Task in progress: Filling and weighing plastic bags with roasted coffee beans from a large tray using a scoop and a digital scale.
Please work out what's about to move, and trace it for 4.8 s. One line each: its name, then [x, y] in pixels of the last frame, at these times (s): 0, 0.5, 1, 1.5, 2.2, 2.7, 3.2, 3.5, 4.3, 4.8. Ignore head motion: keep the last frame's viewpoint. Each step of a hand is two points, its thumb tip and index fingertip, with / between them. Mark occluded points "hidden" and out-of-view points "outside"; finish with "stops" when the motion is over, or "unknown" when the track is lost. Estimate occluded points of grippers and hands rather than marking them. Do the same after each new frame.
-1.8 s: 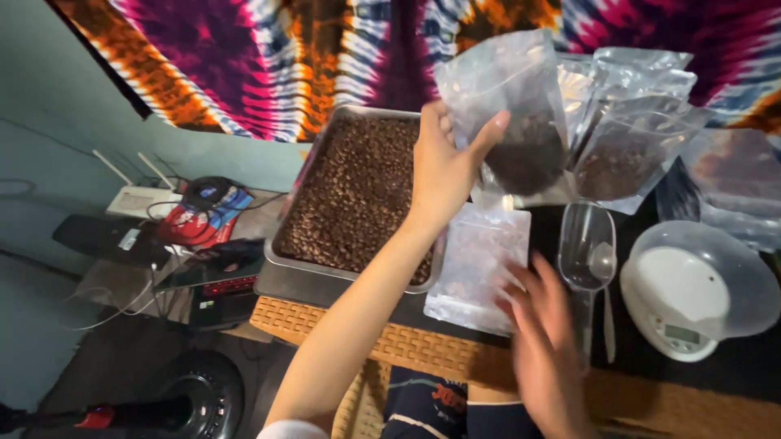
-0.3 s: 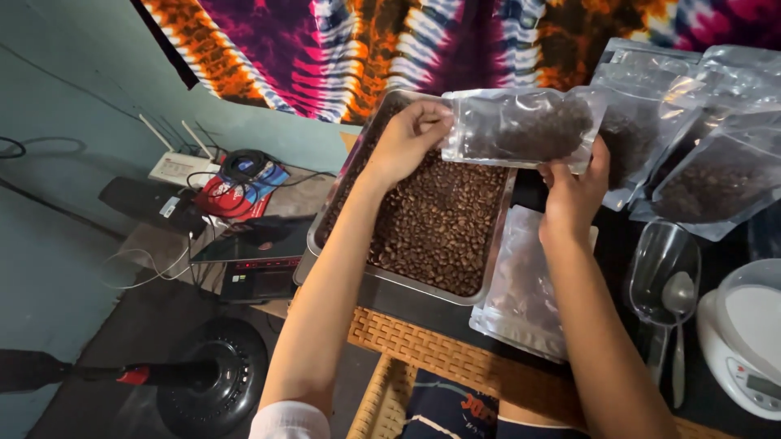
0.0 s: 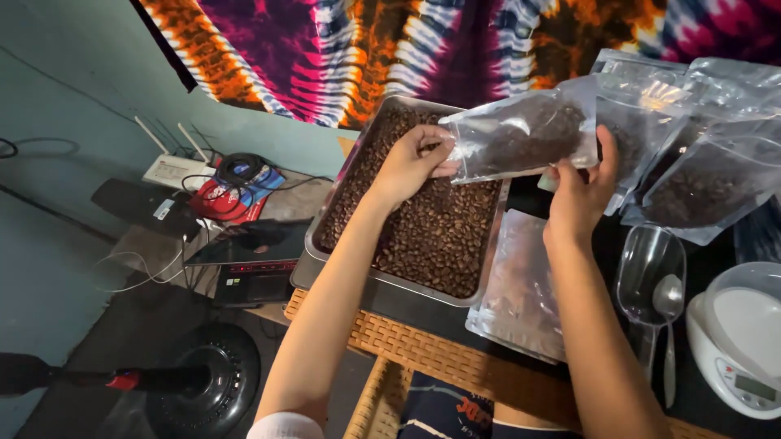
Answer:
clear silver-backed zip pouch: [522, 134] [528, 123] [536, 117] [521, 102] [481, 123] [495, 112] [484, 101] [498, 113] [720, 199] outside
left hand: [453, 142]/[450, 135] [457, 133]/[451, 116] [462, 121]/[458, 109] [448, 100]/[447, 91] [418, 157]/[419, 160] [427, 149]/[426, 151] [431, 128]/[428, 125] [426, 137]/[419, 132] [641, 232]/[618, 200] outside/[770, 255]
right hand: [567, 162]/[600, 131] [574, 157]/[584, 141] [577, 158]/[593, 138] [555, 155]/[576, 127] [532, 119]/[545, 98] [549, 116]/[565, 88] [556, 114]/[554, 94] [564, 145]/[574, 121] [678, 322]/[691, 283] outside

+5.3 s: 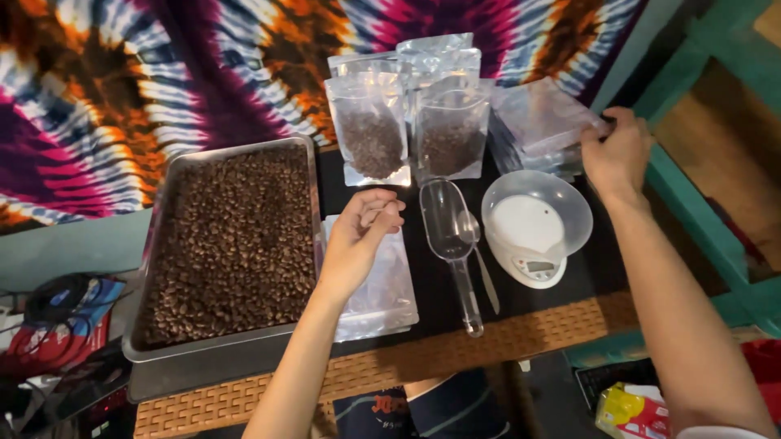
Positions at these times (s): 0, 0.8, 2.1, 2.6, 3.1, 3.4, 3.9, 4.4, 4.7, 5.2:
clear silver-backed zip pouch: [547, 116] [404, 157] stops
clear silver-backed zip pouch: [451, 129] [455, 115] [248, 148] [268, 131] [286, 140] [288, 139] [259, 129] [249, 135] [253, 131] [277, 113]
left hand: [391, 209]/[395, 198] [341, 231]/[344, 221] [115, 205]/[135, 172] [212, 180]/[213, 174] [209, 187]/[206, 174] [220, 192]/[216, 185] [171, 163]/[172, 168] [176, 163]/[174, 153] [178, 147]/[177, 138] [214, 145]/[211, 131]
right hand: [596, 130]/[609, 113] [470, 98]/[483, 102] [301, 153]/[297, 156] [300, 133]/[295, 135] [310, 141]/[309, 133] [309, 143]/[312, 124] [306, 141]/[306, 136] [297, 156]/[283, 142] [299, 154]/[289, 140] [319, 125]/[311, 112]

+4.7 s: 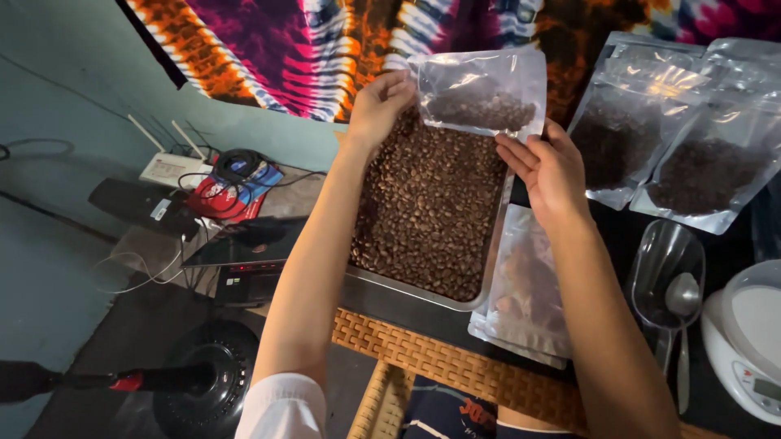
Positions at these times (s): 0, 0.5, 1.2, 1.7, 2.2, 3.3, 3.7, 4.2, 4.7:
clear silver-backed zip pouch: [480, 93] [516, 82] [527, 90] [478, 121] [460, 142] [586, 208] [542, 272] [535, 292] [545, 293]
left hand: [412, 85]/[409, 74] [443, 94]/[440, 78] [458, 106]/[454, 94] [401, 179]/[401, 183] [391, 216]/[393, 220] [522, 278]/[493, 263] [540, 388]/[536, 353] [505, 360]/[514, 355] [518, 360]/[515, 347]
right hand: [530, 138]/[525, 118] [581, 116]/[572, 97] [605, 112]/[602, 96] [554, 121]/[551, 93] [537, 121]/[537, 100] [676, 174]/[685, 141] [605, 237]/[593, 219] [521, 251]/[522, 215] [533, 247]/[540, 221]

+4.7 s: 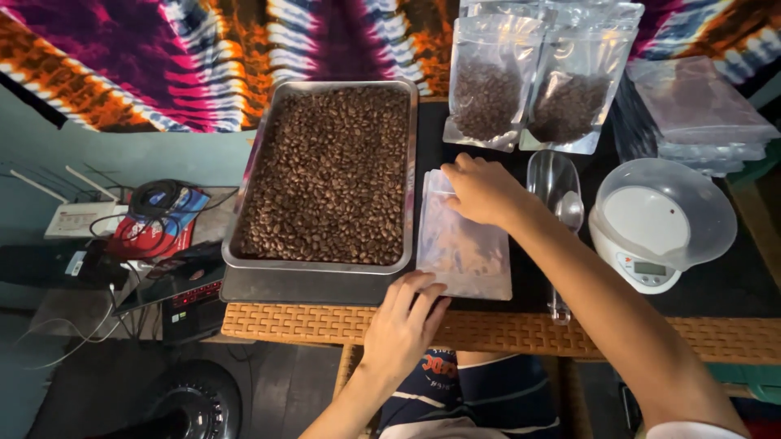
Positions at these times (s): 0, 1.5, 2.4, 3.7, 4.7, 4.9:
clear silver-backed zip pouch: [491, 83] [465, 39] [353, 41] [351, 59] [417, 49] [437, 58]
left hand: [446, 297]/[440, 286] [492, 69]/[441, 74] [330, 66]/[293, 37] [294, 84]/[288, 72] [360, 63]/[358, 56] [377, 73]/[375, 65]
right hand: [447, 198]/[449, 175] [509, 64]/[539, 37] [426, 85]/[416, 90] [369, 71]/[405, 56] [438, 79]/[454, 85] [454, 90]/[466, 82]

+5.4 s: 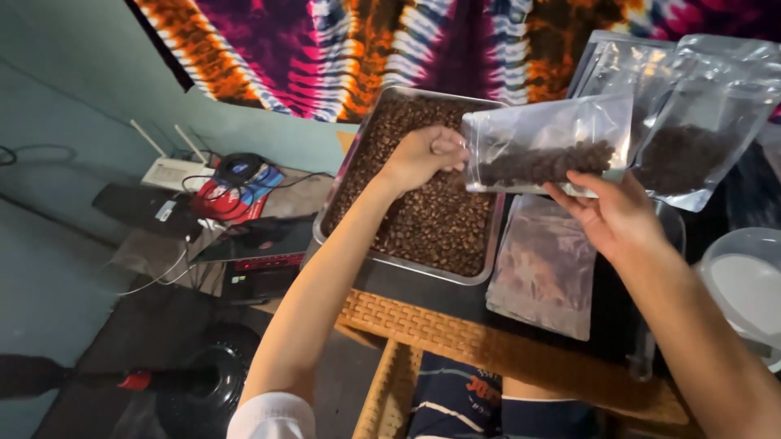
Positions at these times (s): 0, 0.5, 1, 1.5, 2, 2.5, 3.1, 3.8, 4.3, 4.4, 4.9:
clear silver-backed zip pouch: [547, 146] [501, 166] [448, 121] [470, 76] [485, 87] [526, 138] [563, 246] [550, 262] [546, 273] [547, 271] [538, 264]
left hand: [467, 153]/[464, 146] [425, 193]/[428, 181] [385, 164]/[378, 153] [432, 154]/[425, 153] [420, 153]/[412, 145] [454, 162]/[437, 132] [530, 295]/[518, 220] [548, 328]/[551, 305] [550, 330]/[567, 309] [552, 331]/[567, 312] [553, 324]/[573, 292]
right hand: [570, 174]/[590, 166] [528, 192]/[552, 185] [482, 136]/[495, 118] [537, 47]/[531, 45] [549, 97]/[553, 86] [587, 158]/[611, 136] [615, 205]/[607, 189] [535, 221]/[538, 209] [533, 224]/[536, 218] [532, 229]/[535, 217] [608, 160]/[616, 137]

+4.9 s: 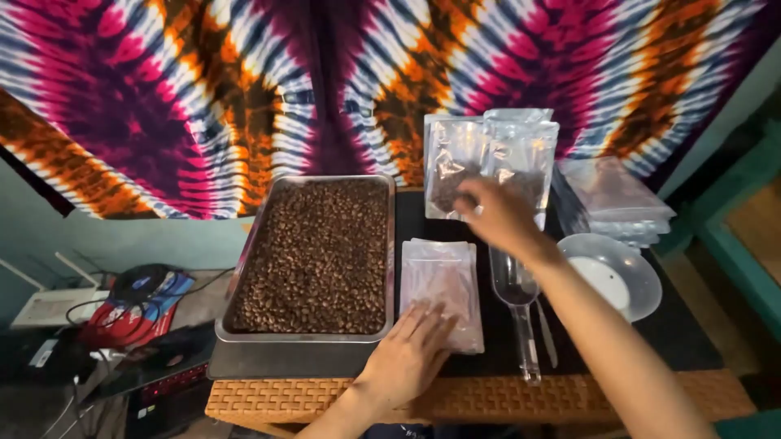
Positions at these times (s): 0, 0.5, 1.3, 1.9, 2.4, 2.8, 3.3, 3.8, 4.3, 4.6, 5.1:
clear silver-backed zip pouch: [520, 171] [516, 181] [433, 177] [380, 181] [378, 219] [379, 226] [375, 228] [368, 225] [354, 216] [343, 203] [348, 168]
left hand: [452, 354]/[458, 319] [464, 252]/[451, 232] [442, 217]/[419, 183] [343, 194]/[352, 179] [307, 214]/[318, 212] [317, 247]/[319, 244] [320, 261]/[319, 262] [310, 258]/[308, 261] [296, 245]/[298, 249] [287, 237]/[287, 238] [291, 176]/[297, 178]
right hand: [457, 206]/[458, 188] [511, 176]/[517, 146] [435, 215]/[468, 171] [403, 223]/[407, 206] [404, 221]/[403, 216] [395, 231]/[411, 210] [394, 226]/[413, 210] [384, 241]/[405, 212] [373, 230]/[391, 200] [363, 215]/[383, 179] [357, 195]/[373, 167]

